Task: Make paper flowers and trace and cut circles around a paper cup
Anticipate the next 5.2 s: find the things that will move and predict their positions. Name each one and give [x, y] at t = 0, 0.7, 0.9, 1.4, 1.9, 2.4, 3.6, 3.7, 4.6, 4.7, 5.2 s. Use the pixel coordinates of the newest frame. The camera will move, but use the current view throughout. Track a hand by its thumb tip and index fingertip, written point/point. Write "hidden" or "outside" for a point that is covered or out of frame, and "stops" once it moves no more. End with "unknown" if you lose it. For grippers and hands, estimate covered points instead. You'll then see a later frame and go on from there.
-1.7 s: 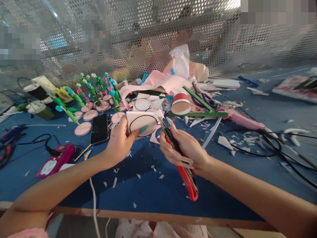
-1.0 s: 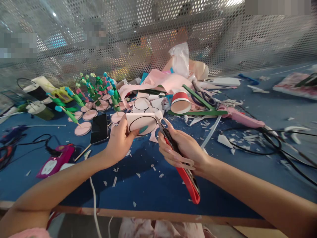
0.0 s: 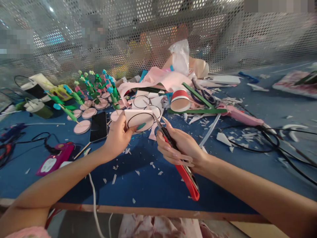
white foam piece with a traced circle: [140, 120] [144, 125] [144, 124] [144, 125] [146, 127] [141, 116] [131, 114] [131, 114] [134, 116] [134, 115] [135, 113]
red and black utility knife: [177, 157] [179, 160] [177, 160] [174, 156] [174, 156] [169, 140] [157, 133] [157, 133] [160, 135] stops
left hand: [138, 125]/[134, 115] [140, 130]/[137, 123] [139, 129]/[136, 122] [139, 129]/[136, 121] [140, 131]/[138, 127] [136, 122]/[134, 113] [131, 118]/[127, 111] [131, 118]/[127, 111] [134, 119]/[129, 112] [134, 119]/[128, 112] [138, 119]/[130, 110]
right hand: [163, 117]/[166, 144] [163, 117]/[166, 144] [163, 117]/[163, 140] [162, 118]/[161, 141] [164, 118]/[165, 145] [154, 116]/[157, 127] [144, 115]/[145, 124] [144, 115]/[146, 124] [145, 116]/[148, 125] [146, 116]/[148, 126] [148, 113]/[149, 123]

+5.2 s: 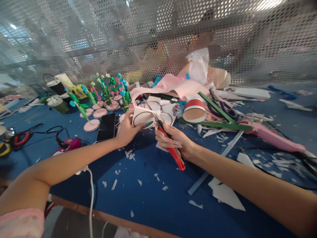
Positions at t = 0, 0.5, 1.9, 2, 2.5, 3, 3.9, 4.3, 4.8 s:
left hand: [147, 124]/[139, 114] [146, 121]/[142, 119] [147, 127]/[144, 125] [147, 128]/[144, 125] [148, 124]/[142, 118] [147, 121]/[142, 120] [147, 127]/[142, 124] [147, 127]/[141, 127] [146, 129]/[142, 128]
right hand: [158, 119]/[158, 130] [160, 120]/[158, 129] [159, 121]/[159, 132] [159, 122]/[158, 132] [163, 118]/[166, 132] [159, 119]/[164, 131] [160, 121]/[159, 130] stops

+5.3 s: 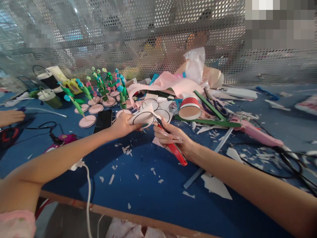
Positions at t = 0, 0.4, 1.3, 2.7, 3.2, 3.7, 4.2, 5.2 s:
white foam piece with a traced circle: [143, 118] [142, 111] [140, 115] [139, 116] [139, 117] [140, 118] [140, 119] [142, 121]
left hand: [143, 126]/[140, 127] [144, 118]/[140, 119] [143, 120]/[138, 113] [142, 121]/[136, 121] [142, 123]/[136, 123] [143, 124]/[137, 124] [144, 126]/[142, 123] [146, 128]/[145, 126]
right hand: [159, 119]/[158, 127] [160, 114]/[163, 128] [156, 116]/[162, 127] [156, 118]/[162, 131] [156, 118]/[162, 133] [156, 119]/[159, 131] [156, 119]/[157, 129] [157, 120]/[162, 131]

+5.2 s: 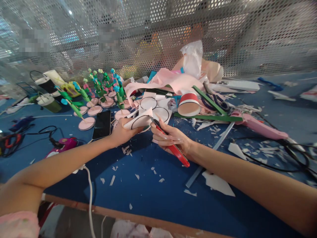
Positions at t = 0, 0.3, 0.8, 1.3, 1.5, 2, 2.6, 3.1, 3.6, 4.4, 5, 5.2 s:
red and black utility knife: [170, 143] [171, 143] [168, 141] [166, 138] [166, 139] [165, 139] [164, 141] [165, 136] [163, 139] stops
left hand: [145, 128]/[143, 126] [146, 128]/[143, 128] [143, 122]/[144, 119] [144, 123]/[143, 118] [146, 123]/[143, 118] [142, 119]/[137, 121] [148, 128]/[137, 133] [141, 118]/[136, 113] [142, 121]/[137, 116] [142, 121]/[138, 118] stops
right hand: [155, 119]/[160, 130] [154, 119]/[159, 130] [154, 115]/[157, 128] [153, 115]/[156, 127] [152, 116]/[157, 127] [153, 117]/[157, 127] [151, 114]/[152, 127] [156, 115]/[155, 125] [152, 119]/[152, 129] stops

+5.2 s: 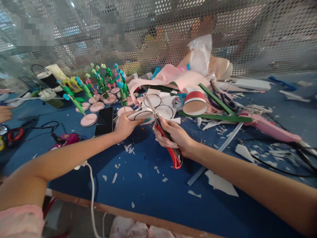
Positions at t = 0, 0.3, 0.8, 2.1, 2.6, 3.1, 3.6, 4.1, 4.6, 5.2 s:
left hand: [146, 120]/[142, 117] [148, 121]/[144, 119] [148, 121]/[143, 121] [147, 118]/[137, 110] [145, 115]/[136, 107] unknown
right hand: [156, 116]/[157, 128] [156, 115]/[155, 128] [156, 116]/[156, 129] [159, 112]/[163, 127] [158, 113]/[164, 129] [158, 114]/[161, 129] [157, 114]/[159, 126] [157, 114]/[160, 128] [160, 110]/[162, 125] [158, 115]/[160, 133]

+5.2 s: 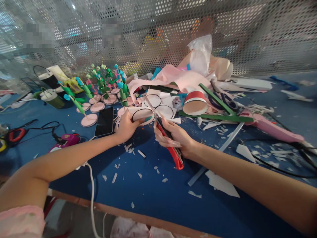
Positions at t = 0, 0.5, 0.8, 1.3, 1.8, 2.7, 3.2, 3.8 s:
left hand: [145, 118]/[139, 111] [146, 118]/[142, 115] [147, 119]/[142, 117] [148, 120]/[145, 119] [149, 120]/[141, 112] [144, 117]/[141, 109] [145, 119]/[142, 112] [146, 119]/[141, 113]
right hand: [158, 115]/[160, 133] [156, 116]/[156, 130] [156, 116]/[156, 130] [155, 116]/[154, 129] [158, 110]/[163, 129] [157, 114]/[158, 129] [156, 114]/[157, 129] [158, 112]/[160, 130]

